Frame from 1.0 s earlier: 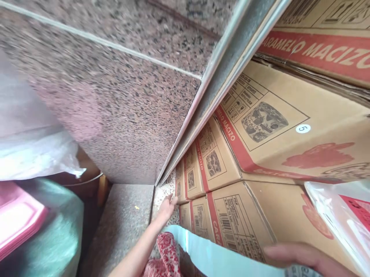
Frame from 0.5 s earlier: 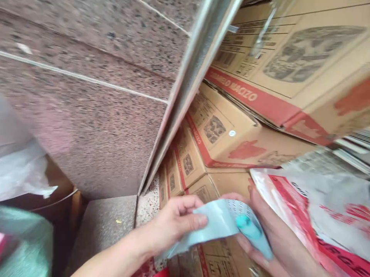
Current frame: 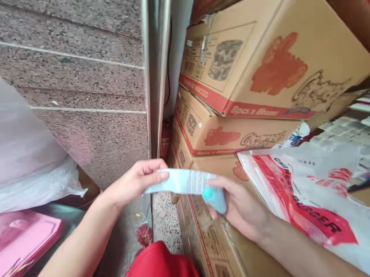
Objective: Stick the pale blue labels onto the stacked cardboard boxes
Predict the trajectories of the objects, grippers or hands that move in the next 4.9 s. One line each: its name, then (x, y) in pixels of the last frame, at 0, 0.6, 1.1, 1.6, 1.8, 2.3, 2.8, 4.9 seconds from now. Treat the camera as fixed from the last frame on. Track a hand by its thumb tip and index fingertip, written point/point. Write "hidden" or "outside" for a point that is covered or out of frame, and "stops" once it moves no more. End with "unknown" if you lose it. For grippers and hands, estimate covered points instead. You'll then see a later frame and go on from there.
pale blue label roll: (209, 192) (262, 192) (297, 226) (271, 247) (240, 270) outside outside hidden
small numbered label: hidden hidden (295, 231) (263, 259) outside outside (171, 276) (195, 190)
left hand: (172, 174)/(167, 181) (218, 180)/(205, 185) (278, 227)/(255, 220) (246, 243)/(238, 237) (222, 267)/(210, 257) (136, 269)/(145, 249) outside/(151, 249) (203, 192)/(196, 188)
right hand: (207, 177)/(202, 184) (256, 181)/(243, 186) (303, 216)/(267, 213) (261, 241)/(243, 231) (221, 258)/(214, 251) outside/(161, 253) outside/(174, 261) unknown

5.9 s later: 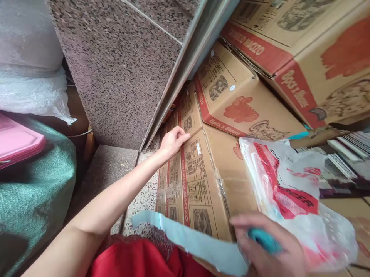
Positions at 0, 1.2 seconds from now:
pale blue label roll: (257, 245) (201, 210)
left hand: (193, 136)/(187, 138) (179, 202)/(175, 210)
right hand: (233, 231)/(230, 225) (185, 206)/(180, 202)

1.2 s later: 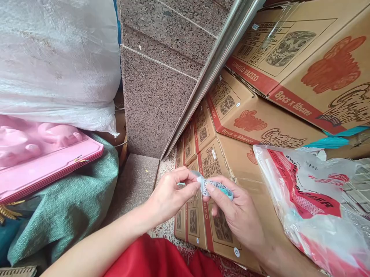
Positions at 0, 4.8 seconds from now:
small numbered label: (204, 187) (194, 171)
left hand: (201, 184)/(199, 192) (237, 92)/(237, 89)

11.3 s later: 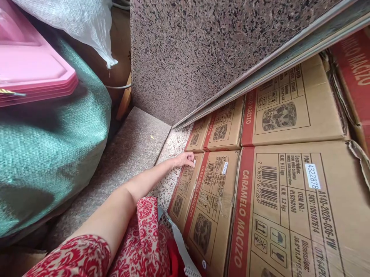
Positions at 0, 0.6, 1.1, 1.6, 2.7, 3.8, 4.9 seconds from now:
left hand: (196, 167)/(191, 160) (195, 173)/(186, 167) (244, 185)/(241, 184) unknown

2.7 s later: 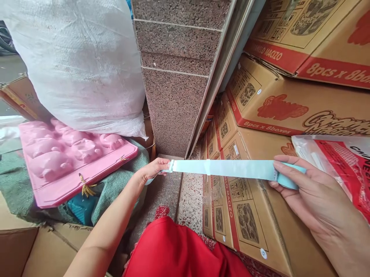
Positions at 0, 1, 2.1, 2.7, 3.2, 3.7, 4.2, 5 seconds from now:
pale blue label roll: (284, 175) (290, 191) hidden hidden hidden hidden hidden hidden
left hand: (172, 167)/(171, 170) (255, 178)/(264, 164) unknown
right hand: (271, 164)/(276, 160) (274, 186)/(274, 188) unknown

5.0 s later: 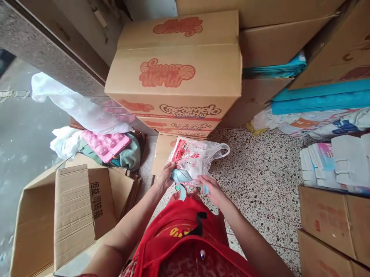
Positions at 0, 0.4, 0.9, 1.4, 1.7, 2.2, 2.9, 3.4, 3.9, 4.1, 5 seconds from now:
pale blue label roll: (180, 176) (173, 183) (162, 190) (156, 191) (145, 186) (132, 185) (106, 212) (124, 205) (146, 189) (142, 204) (185, 195)
pale blue backing paper scrap: (206, 189) hidden hidden hidden (190, 191) (180, 195) (153, 228) (153, 207) (154, 202) hidden hidden
left hand: (178, 160)/(176, 163) (163, 166)/(168, 170) (156, 188)/(159, 179) (149, 194)/(151, 189) (138, 192)/(135, 189) (127, 189)/(125, 187) (107, 214)/(111, 214) (129, 206)/(128, 209) (120, 191)/(123, 170) (137, 228)/(154, 190) (189, 187)/(187, 184)
right hand: (200, 177)/(198, 177) (173, 188)/(175, 186) (169, 189)/(170, 183) (173, 190)/(174, 185) (182, 187)/(187, 179) (172, 188)/(176, 179) (137, 225)/(141, 223) (145, 192)/(149, 191) (144, 188)/(146, 186) (137, 205)/(141, 207) (187, 182)/(188, 183)

